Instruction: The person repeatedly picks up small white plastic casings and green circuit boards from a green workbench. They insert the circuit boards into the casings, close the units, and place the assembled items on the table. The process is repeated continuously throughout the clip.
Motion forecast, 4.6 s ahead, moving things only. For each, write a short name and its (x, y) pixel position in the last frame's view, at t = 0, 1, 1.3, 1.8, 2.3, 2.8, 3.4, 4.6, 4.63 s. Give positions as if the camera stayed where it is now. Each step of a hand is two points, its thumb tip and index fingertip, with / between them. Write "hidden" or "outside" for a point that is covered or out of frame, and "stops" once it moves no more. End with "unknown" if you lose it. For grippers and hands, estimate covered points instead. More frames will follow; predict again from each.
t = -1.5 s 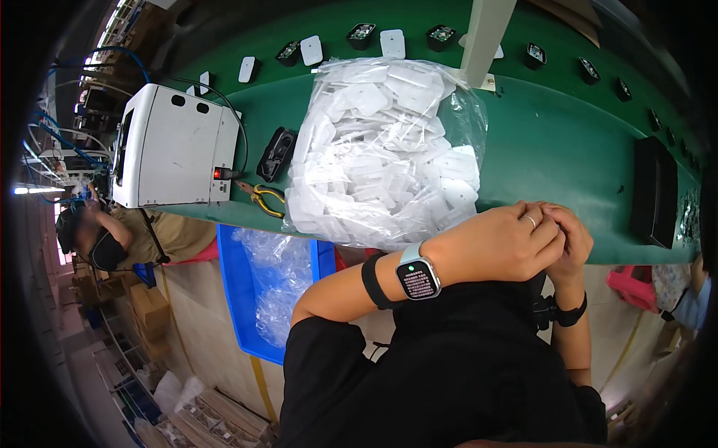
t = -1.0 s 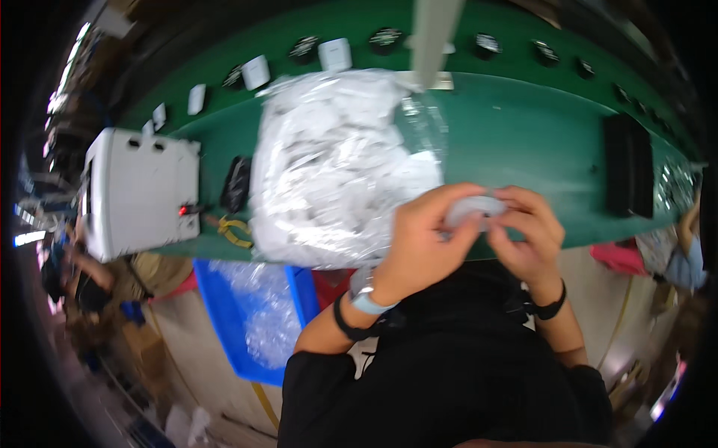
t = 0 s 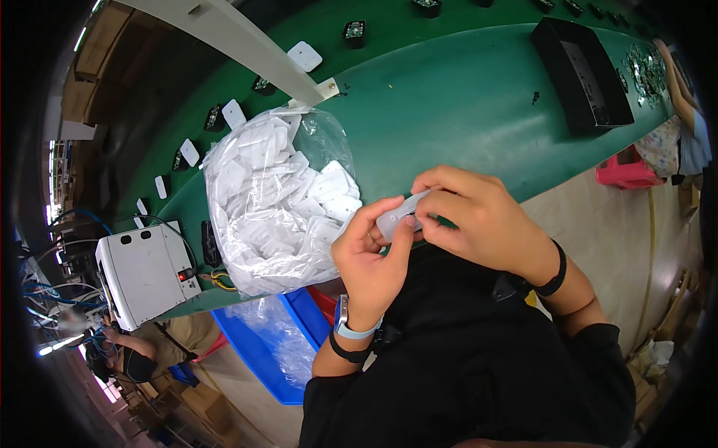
white plastic cover: (402, 216) (421, 180) (458, 166) (429, 182) (449, 192) (446, 175) (376, 40) (336, 49) (336, 49)
black housing with circuit board: (179, 160) (179, 160) (179, 166) (199, 196) (461, 182) (461, 166) hidden hidden hidden
left hand: (407, 219)/(400, 197) (169, 167)/(160, 165) (189, 172)/(174, 165) (202, 219)/(183, 191) (465, 202)/(447, 163) (462, 181)/(448, 149) (343, 174)/(335, 155) (355, 180)/(343, 147) (364, 177)/(347, 144)
right hand: (429, 220)/(431, 210) (432, 195)/(406, 143) (473, 177)/(451, 127) (456, 183)/(410, 141) (478, 209)/(468, 163) (480, 189)/(477, 164) (382, 55)/(386, 42) (539, 105)/(539, 102) (537, 105)/(538, 103)

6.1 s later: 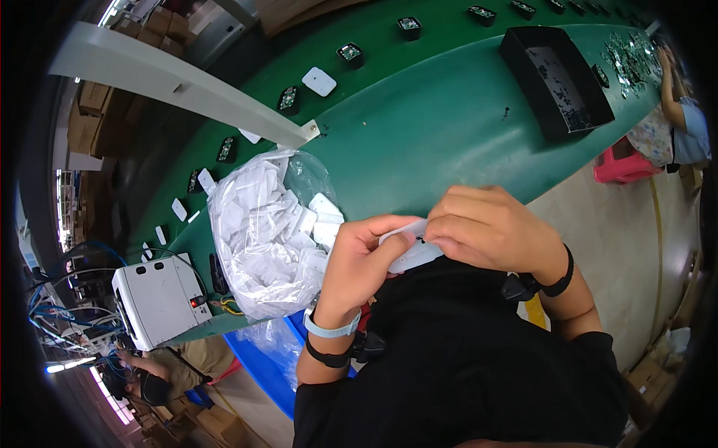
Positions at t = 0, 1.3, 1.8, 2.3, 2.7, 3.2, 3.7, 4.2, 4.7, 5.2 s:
white plastic cover: (409, 246) (372, 227) (406, 187) (401, 185) (426, 202) (448, 193) (430, 190) (408, 206) (377, 121) (410, 41)
black housing with circuit board: (195, 180) (195, 180) (195, 191) (160, 211) (394, 212) (430, 195) (415, 194) (388, 212) (371, 133) hidden
small black button: (421, 239) (379, 222) (421, 183) (406, 181) (423, 201) hidden hidden hidden hidden hidden
left hand: (409, 232)/(421, 219) (363, 229)/(379, 215) (198, 201)/(186, 192) (156, 223)/(143, 213) (400, 233)/(395, 186) (437, 214)/(431, 170) (423, 214)/(415, 171) (405, 230)/(383, 184) (374, 172)/(346, 147) (330, 230)/(318, 216)
right hand: (441, 239)/(441, 234) (381, 252)/(360, 197) (429, 205)/(405, 148) (419, 209)/(388, 146) (432, 231)/(413, 173) (456, 219)/(443, 173) (441, 214)/(427, 171) (413, 237)/(404, 187) (392, 146)/(393, 127) (414, 57)/(418, 42)

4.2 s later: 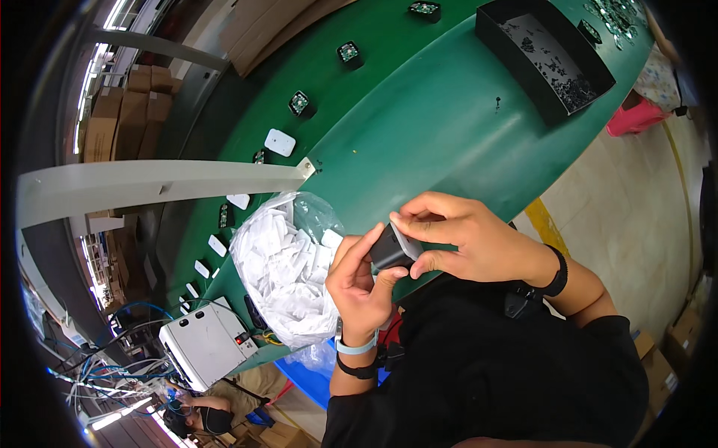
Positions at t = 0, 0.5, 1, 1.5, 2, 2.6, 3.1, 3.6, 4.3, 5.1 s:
white plastic cover: (406, 241) (371, 151) (387, 47) (364, 64) stops
white plastic cover: hidden hidden hidden (335, 237) (341, 238) (406, 228) (397, 239) (407, 244) (400, 244) (394, 247)
black housing with circuit board: (388, 250) (322, 181) hidden hidden hidden hidden hidden hidden hidden hidden
small black button: hidden hidden hidden hidden (498, 109) (409, 230) (411, 255) (407, 240) (401, 240) (393, 250)
left hand: (407, 264)/(378, 224) (369, 208)/(340, 185) (345, 262)/(332, 252) (340, 238)/(320, 224) (332, 241)/(319, 224) (389, 223)/(418, 188) (392, 243)/(382, 229) (410, 263)/(395, 230) (396, 258)/(388, 226) (391, 252)/(383, 233)
right hand: (413, 273)/(396, 228) (383, 177)/(380, 156) (389, 65)/(390, 47) (521, 127)/(521, 125) (502, 109)/(507, 109) (423, 231)/(423, 224) (419, 257)/(423, 248) (420, 241)/(424, 238) (413, 243)/(424, 239) (401, 250)/(399, 235)

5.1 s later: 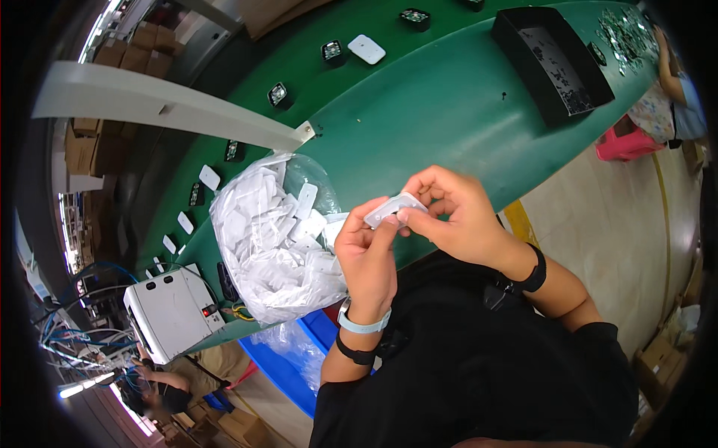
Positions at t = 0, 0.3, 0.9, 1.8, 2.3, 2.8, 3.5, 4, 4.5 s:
white plastic cover: (395, 209) (387, 218) (382, 166) (409, 194) (439, 181) (422, 167) (408, 34) (424, 16) (406, 26)
black housing with circuit board: (196, 194) (196, 194) (197, 200) (374, 209) (414, 187) (403, 176) (408, 43) hidden hidden
small black button: (393, 213) (389, 217) (385, 156) (409, 189) hidden hidden hidden hidden hidden
left hand: (390, 215)/(383, 196) (375, 222)/(374, 203) (195, 207)/(182, 207) (384, 224)/(369, 176) (443, 198)/(433, 151) (416, 181)/(401, 146) (314, 187)/(300, 168) (324, 239)/(318, 234) (322, 216)/(308, 205)
right hand: (403, 212)/(402, 197) (393, 243)/(373, 191) (390, 174)/(370, 127) (418, 221)/(404, 160) (459, 210)/(448, 155) (435, 192)/(427, 158) (406, 55)/(413, 40) (421, 25)/(432, 17) (493, 57)/(490, 57)

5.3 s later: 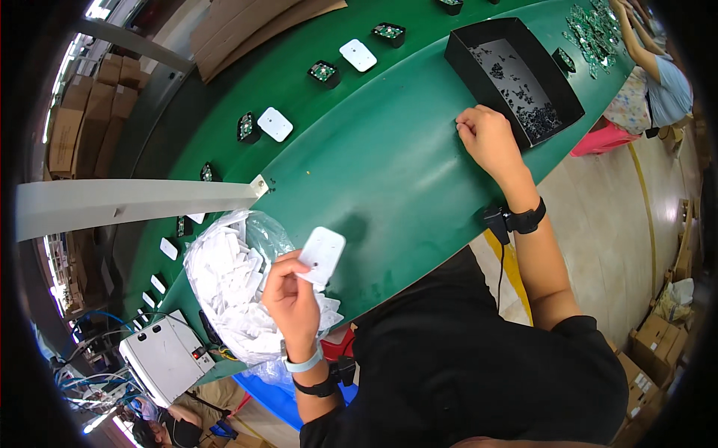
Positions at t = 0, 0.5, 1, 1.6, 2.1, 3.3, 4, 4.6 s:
white plastic cover: (321, 255) (333, 261) (340, 275) (337, 289) (324, 290) (322, 267) (382, 245) (172, 259)
black housing with circuit board: (182, 225) (182, 225) (182, 225) (182, 225) (182, 225) (297, 278) (346, 241) hidden
small black button: (457, 122) (435, 137) (348, 267) (341, 274) (336, 279) (328, 253) hidden hidden
left hand: (308, 269)/(304, 268) (349, 266)/(320, 244) (350, 283)/(343, 260) (346, 290)/(351, 270) (319, 290)/(331, 274) (292, 298)/(267, 263) (366, 261)/(331, 218) (184, 252)/(177, 243)
right hand: (465, 125)/(464, 122) (441, 138)/(443, 136) (359, 271)/(358, 268) (346, 287)/(341, 266) (334, 313)/(309, 259) (337, 289)/(313, 229) (380, 281)/(371, 233) (331, 305)/(318, 290)

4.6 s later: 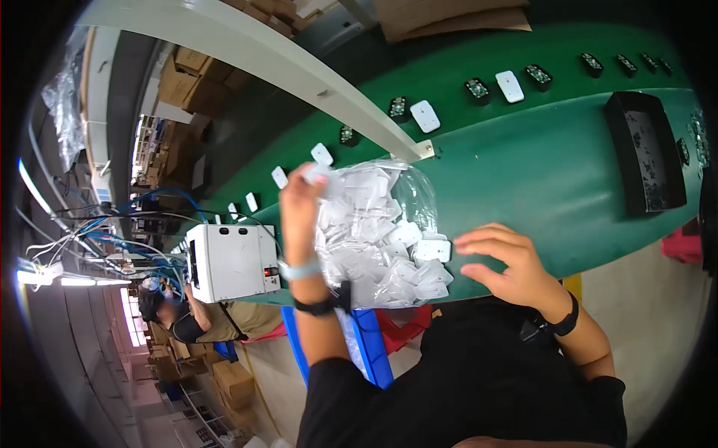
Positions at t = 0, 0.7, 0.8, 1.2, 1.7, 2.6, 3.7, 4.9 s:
white plastic cover: (319, 176) (287, 172) (284, 177) stops
pair of white plastic covers: hidden hidden hidden hidden hidden hidden (425, 228) (442, 228)
handful of small black buttons: hidden hidden hidden hidden (639, 152) (639, 131) (544, 178) (544, 178)
left hand: (323, 179)/(318, 169) (281, 170)/(277, 176) (274, 170)/(269, 173) (381, 242)/(377, 223) (426, 270)/(434, 241) (427, 258)/(425, 231) (435, 251)/(428, 240) (431, 216)/(434, 209)
right hand: (465, 271)/(463, 252) outside/(382, 432) outside/(392, 435) outside (647, 193)/(637, 134) (635, 136)/(632, 132) (588, 164)/(576, 162) (547, 155)/(548, 152)

